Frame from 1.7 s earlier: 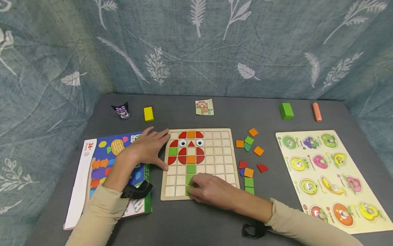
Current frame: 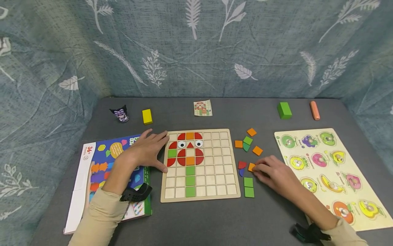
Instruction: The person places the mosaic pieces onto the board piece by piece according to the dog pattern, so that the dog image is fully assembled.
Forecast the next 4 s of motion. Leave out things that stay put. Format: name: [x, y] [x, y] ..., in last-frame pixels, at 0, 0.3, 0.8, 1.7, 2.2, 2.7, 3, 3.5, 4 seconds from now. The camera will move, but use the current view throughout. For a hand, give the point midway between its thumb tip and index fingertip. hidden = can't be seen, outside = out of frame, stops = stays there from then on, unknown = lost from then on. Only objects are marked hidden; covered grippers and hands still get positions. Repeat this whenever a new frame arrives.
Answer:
orange square tile: [252, 167] [225, 171] [200, 170] stops
orange square tile: [257, 151] [257, 151] [257, 151] [257, 150] [257, 150] [255, 148] [230, 160] [200, 180] [199, 181]
right hand: [244, 171] [219, 173] [193, 172] [227, 157] [248, 155] [246, 151] [223, 161] [194, 182] [192, 182]

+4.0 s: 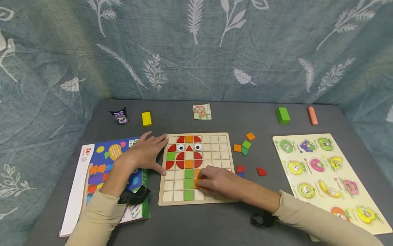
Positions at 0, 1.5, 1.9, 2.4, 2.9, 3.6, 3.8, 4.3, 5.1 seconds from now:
orange square tile: [251, 136] [251, 136] [251, 137] [250, 136] [250, 137] [218, 170] [211, 174] [208, 173] [208, 173]
right hand: [191, 185] [241, 132] [240, 133] [240, 135] [240, 137] [210, 171] [203, 177] [199, 176] [228, 150]

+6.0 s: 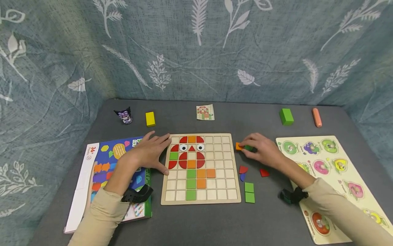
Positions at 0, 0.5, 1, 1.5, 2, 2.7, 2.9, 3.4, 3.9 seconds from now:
orange square tile: [239, 146] [215, 182] [210, 183] stops
right hand: [231, 150] [208, 181] [202, 184] [216, 173] [242, 167] [241, 186] [242, 185] [239, 160] [241, 161]

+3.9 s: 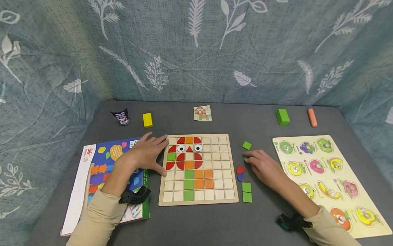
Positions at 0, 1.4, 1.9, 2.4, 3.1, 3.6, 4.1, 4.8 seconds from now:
dark green quarter-circle tile: [247, 156] [221, 172] [217, 174] stops
light green square tile: [247, 146] [247, 146] [247, 146] [247, 146] [246, 146] [246, 146] [246, 146] [220, 182]
right hand: [238, 161] [210, 175] [206, 177] [211, 173] [232, 144] [235, 146] [235, 147] [212, 183]

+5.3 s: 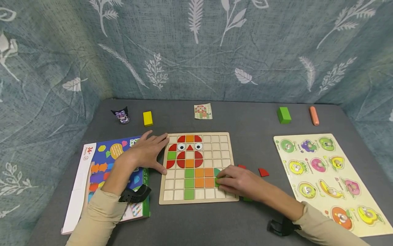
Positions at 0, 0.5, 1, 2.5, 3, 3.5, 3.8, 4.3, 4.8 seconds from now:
light green square tile: [248, 199] [248, 199] [248, 199] [222, 193] stops
right hand: [210, 184] [214, 186] [239, 197] [215, 192] [213, 193] [220, 180] [242, 172] [252, 177] [251, 175]

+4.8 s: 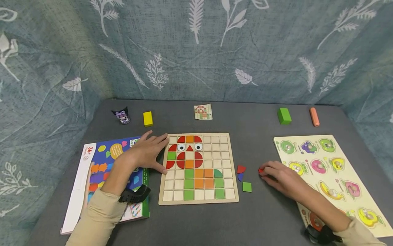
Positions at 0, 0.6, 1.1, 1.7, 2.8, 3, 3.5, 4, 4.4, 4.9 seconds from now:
red quarter-circle tile: [262, 171] [239, 160] [208, 148] stops
light green square tile: [247, 187] [247, 187] [247, 187] [247, 187] [247, 187] [246, 187] [247, 187] [245, 184] [218, 160] [208, 156]
right hand: [251, 176] [227, 162] [198, 150] [195, 150] [235, 181] [238, 190] [239, 192] [237, 186] [211, 163] [200, 157]

